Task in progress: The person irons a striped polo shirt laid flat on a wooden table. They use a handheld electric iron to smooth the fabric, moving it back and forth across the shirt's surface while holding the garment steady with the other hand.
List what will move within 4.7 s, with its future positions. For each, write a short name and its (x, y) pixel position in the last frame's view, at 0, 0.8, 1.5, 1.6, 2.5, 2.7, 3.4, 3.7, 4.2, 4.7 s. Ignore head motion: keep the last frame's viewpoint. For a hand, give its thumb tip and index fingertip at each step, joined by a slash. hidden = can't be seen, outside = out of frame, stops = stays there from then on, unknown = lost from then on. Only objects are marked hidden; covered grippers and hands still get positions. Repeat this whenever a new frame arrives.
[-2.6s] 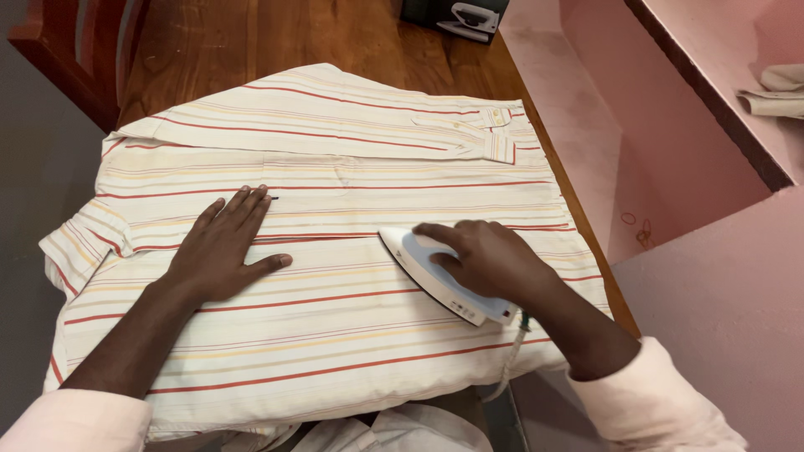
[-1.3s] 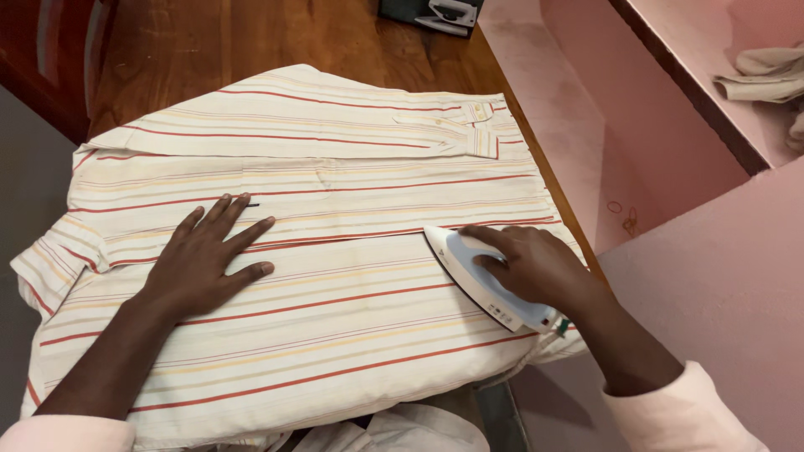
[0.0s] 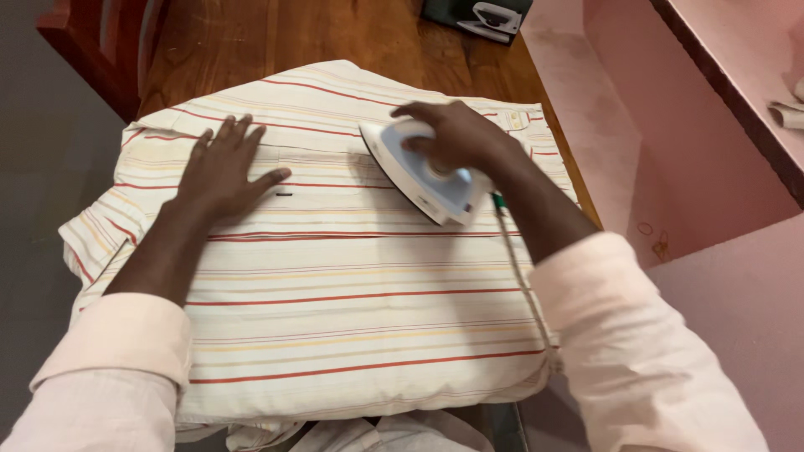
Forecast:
white and blue electric iron: (422, 173) (433, 164) (488, 166) (496, 170) (354, 176) (359, 176) (396, 168) (424, 170) (466, 172) (497, 175)
left hand: (288, 173)/(260, 123) (295, 172)/(259, 121) (295, 176)/(259, 121) (296, 176)/(260, 124) (269, 201)/(231, 138) stops
right hand: (406, 147)/(395, 115) (416, 138)/(408, 119) (478, 142)/(471, 121) (486, 145)/(477, 122) (333, 157)/(319, 136) (337, 155)/(324, 134) (378, 148)/(367, 128) (408, 149)/(398, 129) (451, 149)/(441, 129) (486, 154)/(478, 133)

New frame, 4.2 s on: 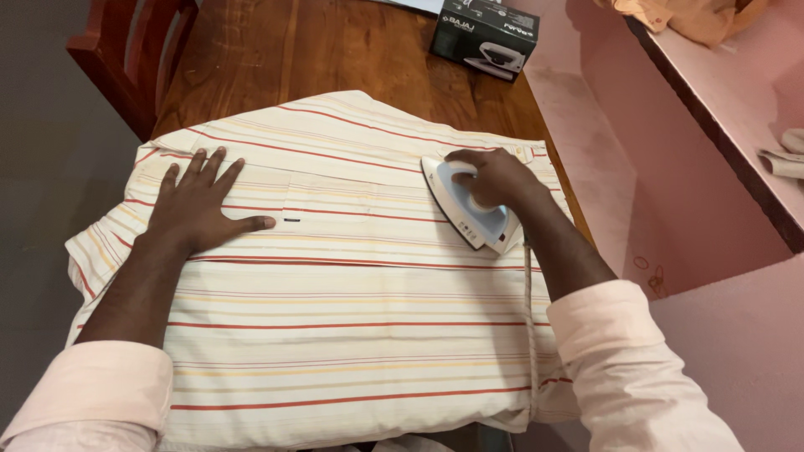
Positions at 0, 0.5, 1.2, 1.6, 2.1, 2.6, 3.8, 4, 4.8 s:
white and blue electric iron: (470, 203) (500, 207) (437, 190) (352, 195) (364, 201) (413, 202) (498, 206) (503, 198) (336, 211)
right hand: (456, 181)/(446, 160) (490, 187)/(482, 166) (423, 170)/(413, 146) (331, 174)/(318, 152) (343, 180)/(333, 158) (395, 180)/(387, 158) (486, 184)/(479, 164) (491, 176)/(484, 154) (318, 198)/(300, 175)

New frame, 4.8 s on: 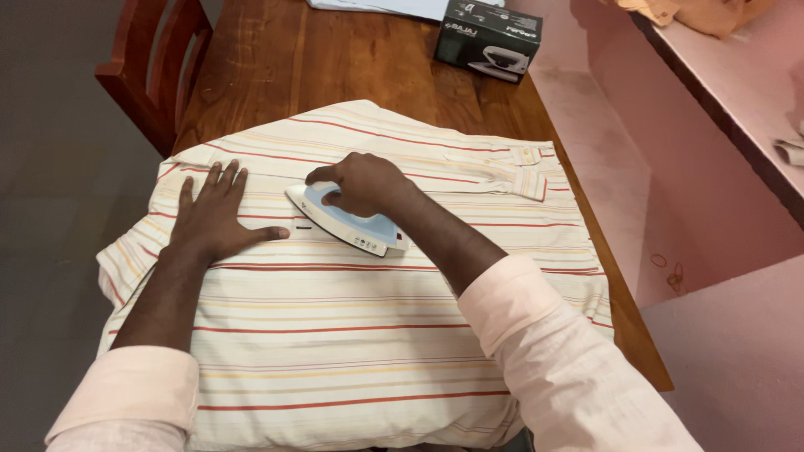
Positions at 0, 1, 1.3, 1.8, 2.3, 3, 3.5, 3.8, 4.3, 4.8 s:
white and blue electric iron: (344, 217) (408, 209) (441, 219) (396, 185) (420, 198) (485, 206) (505, 207) (527, 204) (553, 207) (550, 189)
right hand: (327, 205)/(309, 184) (388, 190)/(379, 168) (424, 202)/(410, 180) (377, 167)/(364, 143) (403, 176)/(393, 155) (471, 184)/(464, 163) (492, 186)/(484, 166) (517, 186)/(508, 161) (540, 185)/(535, 164) (540, 167)/(531, 142)

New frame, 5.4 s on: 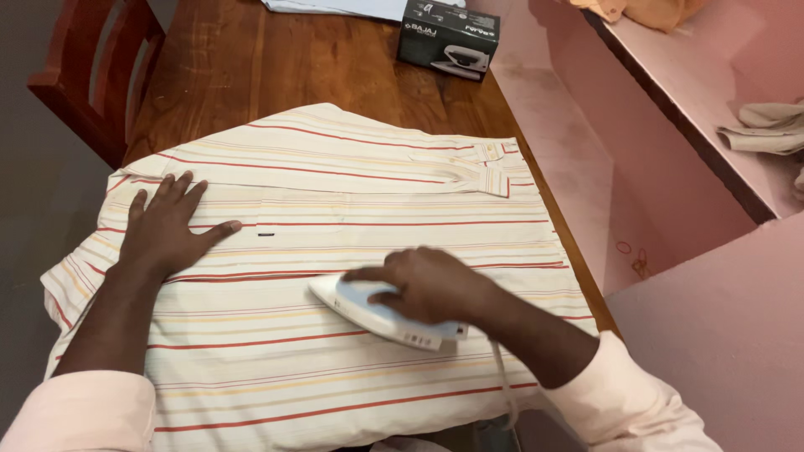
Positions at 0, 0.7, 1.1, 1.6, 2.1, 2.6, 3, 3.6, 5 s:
white and blue electric iron: (387, 309) (365, 346) (351, 350) (389, 331) (453, 327) (516, 326) (549, 332) (610, 328) (451, 355)
left hand: (239, 229)/(200, 181) (244, 297)/(224, 233) (253, 308)/(235, 238) (250, 306)/(236, 243) (249, 312)/(235, 241) (250, 312)/(235, 242) (250, 312)/(236, 242) (252, 312)/(236, 243) (284, 380)/(275, 286)
right hand: (369, 303)/(343, 277) (353, 354)/(324, 327) (337, 348)/(309, 322) (373, 321)/(351, 296) (438, 317)/(416, 285) (505, 310)/(487, 278) (534, 315)/(522, 282) (592, 304)/(592, 273) (441, 362)/(414, 332)

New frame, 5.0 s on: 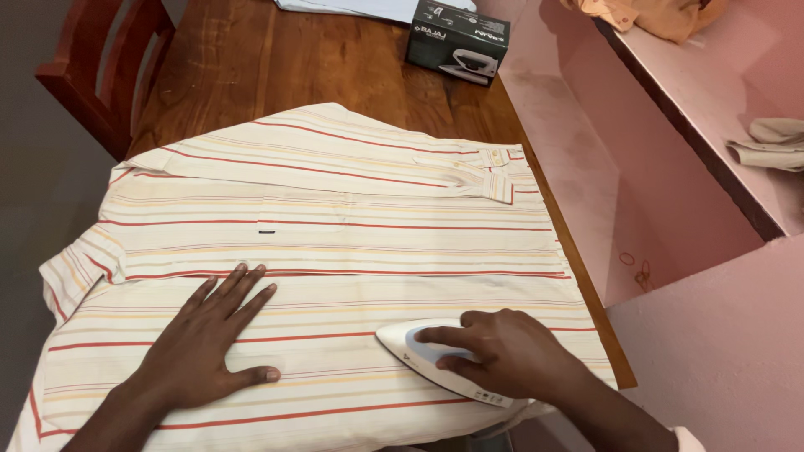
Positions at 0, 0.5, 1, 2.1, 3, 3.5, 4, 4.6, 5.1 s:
white and blue electric iron: (450, 359) (493, 358) (544, 356) (453, 377) (555, 340) (418, 326) (453, 326) (511, 325) (543, 336)
right hand: (440, 365)/(414, 334) (485, 368)/(482, 327) (533, 360)/(536, 320) (441, 389)/(444, 354) (553, 322)/(569, 300) (399, 325)/(411, 298) (437, 321)/(447, 292) (497, 307)/(511, 287) (536, 310)/(561, 307)

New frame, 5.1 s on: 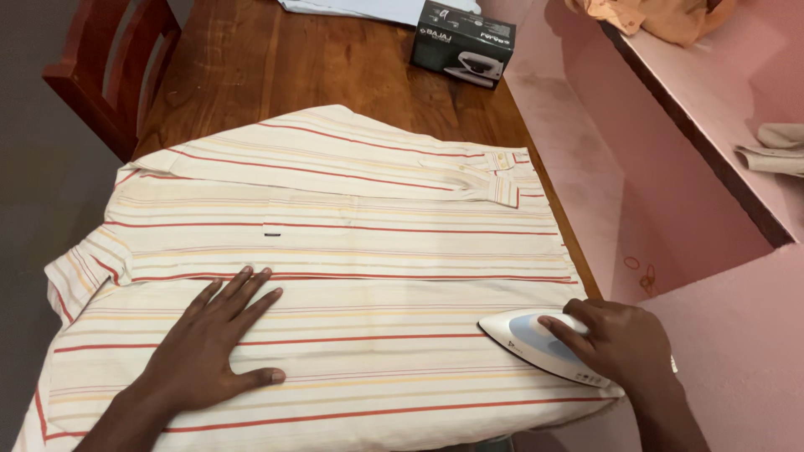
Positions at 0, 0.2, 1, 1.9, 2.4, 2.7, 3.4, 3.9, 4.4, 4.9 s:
white and blue electric iron: (549, 344) (543, 342) (390, 351) (503, 359) (550, 355) (427, 350) (377, 356) (458, 343) (536, 342) (430, 339)
left hand: (288, 377)/(283, 285) (287, 378)/(284, 286) (286, 397)/(271, 279) stops
right hand: (543, 317)/(568, 315) (535, 321)/(561, 315) (370, 349)/(401, 323) (497, 336)/(526, 333) (547, 330)/(573, 325) (427, 353)/(453, 330) (358, 361)/(397, 338) (447, 334)/(474, 319) (527, 315)/(553, 307) (421, 341)/(452, 322)

